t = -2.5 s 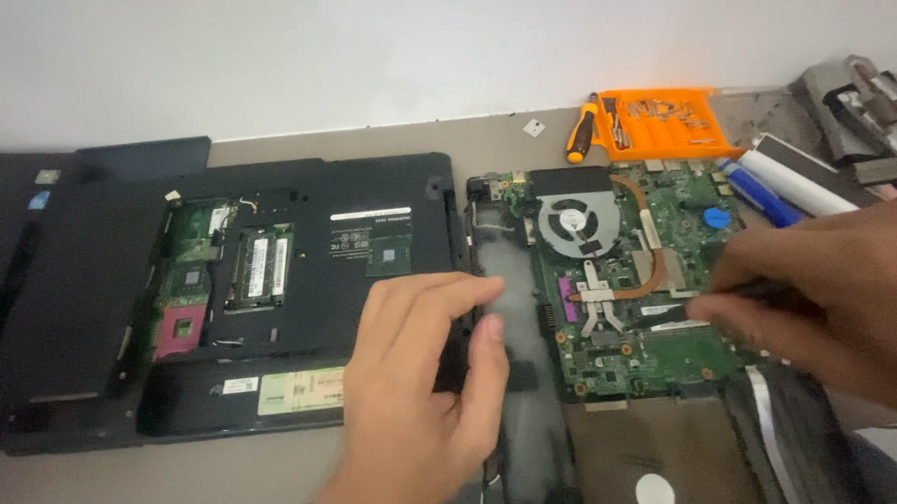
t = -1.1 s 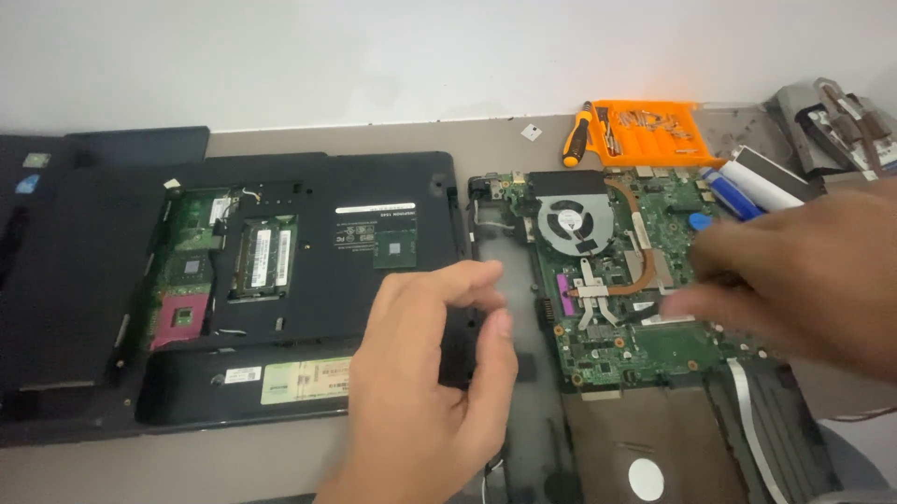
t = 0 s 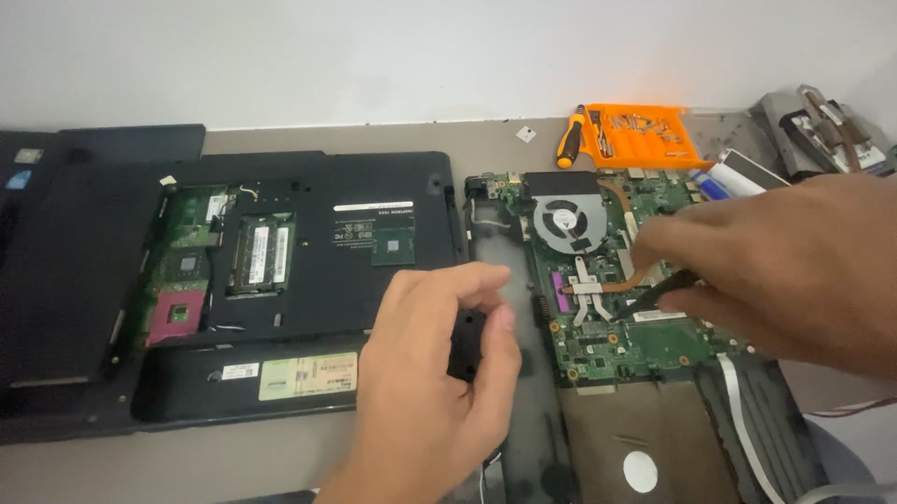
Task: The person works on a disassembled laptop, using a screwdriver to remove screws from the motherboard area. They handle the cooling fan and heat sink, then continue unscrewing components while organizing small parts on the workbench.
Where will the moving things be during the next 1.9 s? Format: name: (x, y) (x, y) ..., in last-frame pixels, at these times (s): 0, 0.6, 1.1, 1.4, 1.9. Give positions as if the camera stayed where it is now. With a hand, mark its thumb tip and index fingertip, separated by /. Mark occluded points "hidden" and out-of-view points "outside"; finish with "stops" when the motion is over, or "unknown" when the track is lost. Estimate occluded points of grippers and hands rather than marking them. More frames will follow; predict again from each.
grey metal tweezers: (676, 284) (690, 288) (775, 234) (771, 218) outside
left hand: (500, 319)/(506, 275) (513, 318)/(517, 295) (591, 324)/(568, 292) (604, 319)/(571, 292) (591, 314)/(564, 302)
right hand: (666, 297)/(681, 291) (666, 317)/(738, 292) (786, 211)/(789, 237) (787, 211)/(789, 221) outside

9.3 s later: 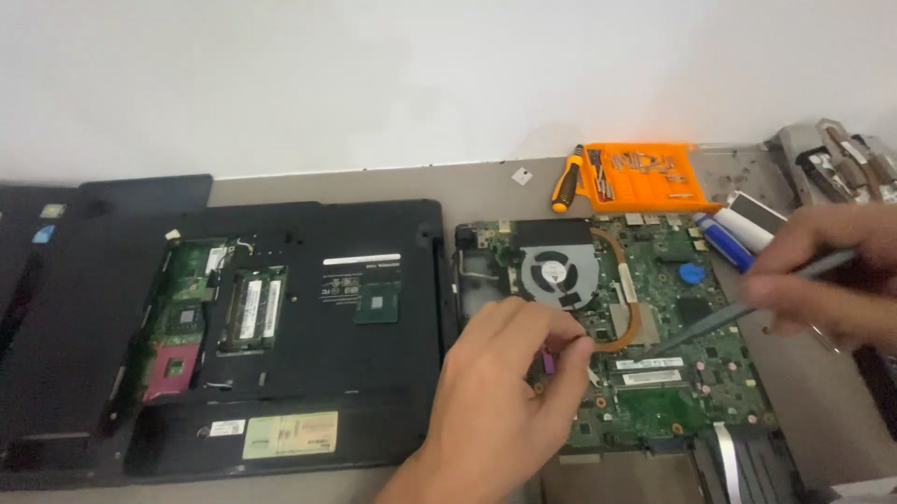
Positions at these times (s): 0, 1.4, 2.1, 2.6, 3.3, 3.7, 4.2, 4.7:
grey metal tweezers: (743, 308) (685, 342) (678, 373) (657, 366) (671, 366) (687, 362) (741, 358) (778, 337)
left hand: (586, 341)/(581, 352) (569, 339)/(579, 332) (570, 342)/(580, 336) (572, 349)/(582, 343) (569, 350)/(587, 344) (571, 348)/(586, 343) (605, 381)/(599, 383) (604, 368)/(594, 381)
right hand: (748, 293)/(754, 293) (679, 344)/(687, 350) (667, 385)/(672, 386) (630, 350)/(673, 363) (687, 376)/(625, 342) (713, 366)/(668, 363) (753, 356)/(737, 351) (786, 334)/(772, 321)

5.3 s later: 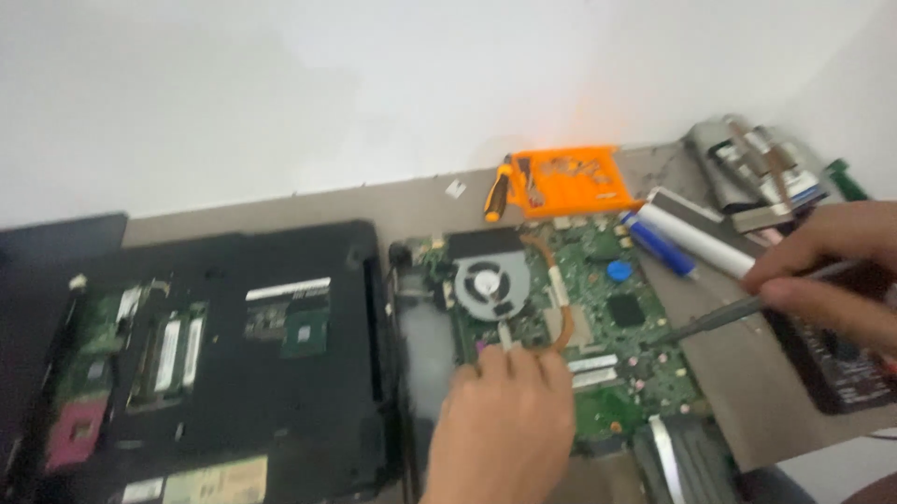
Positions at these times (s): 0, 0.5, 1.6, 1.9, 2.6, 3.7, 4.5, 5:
grey metal tweezers: (750, 304) (823, 269) (860, 262) (875, 262) (879, 248) (852, 258) (823, 264) (805, 270)
left hand: (558, 375)/(524, 403) (557, 390)/(532, 405) (532, 374)/(532, 423) (558, 357)/(535, 397) (536, 354)/(521, 390) (527, 369)/(510, 386) (529, 394)/(518, 394) (513, 388)/(519, 390)
right hand: (763, 293)/(749, 284) (848, 252)/(828, 257) (881, 240)/(864, 252) outside/(878, 257) outside/(884, 249) (878, 230)/(862, 250) (837, 237)/(824, 254) (823, 241)/(809, 259)

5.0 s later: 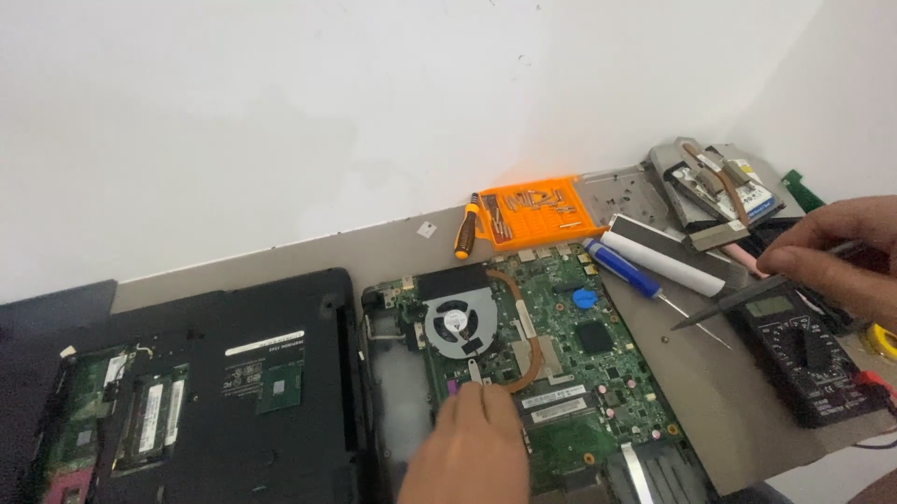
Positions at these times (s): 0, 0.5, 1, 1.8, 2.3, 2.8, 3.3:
grey metal tweezers: (760, 287) (752, 289) (750, 291) (727, 302) (724, 307) (612, 348) (573, 363)
small screw: (664, 339) (664, 339) (664, 339) (643, 353) (642, 355) (544, 406) (526, 422)
left hand: (490, 425)/(496, 427) (498, 438)/(508, 427) (494, 437)/(511, 431) (501, 436)/(509, 431) (499, 445)/(510, 436) (464, 423)/(470, 427) (455, 432)/(455, 433)
right hand: (771, 259)/(762, 276) (762, 261)/(757, 280) (757, 259)/(752, 276) (730, 274)/(720, 283) (725, 280)/(716, 286) (606, 323)/(620, 329) (563, 344)/(578, 349)

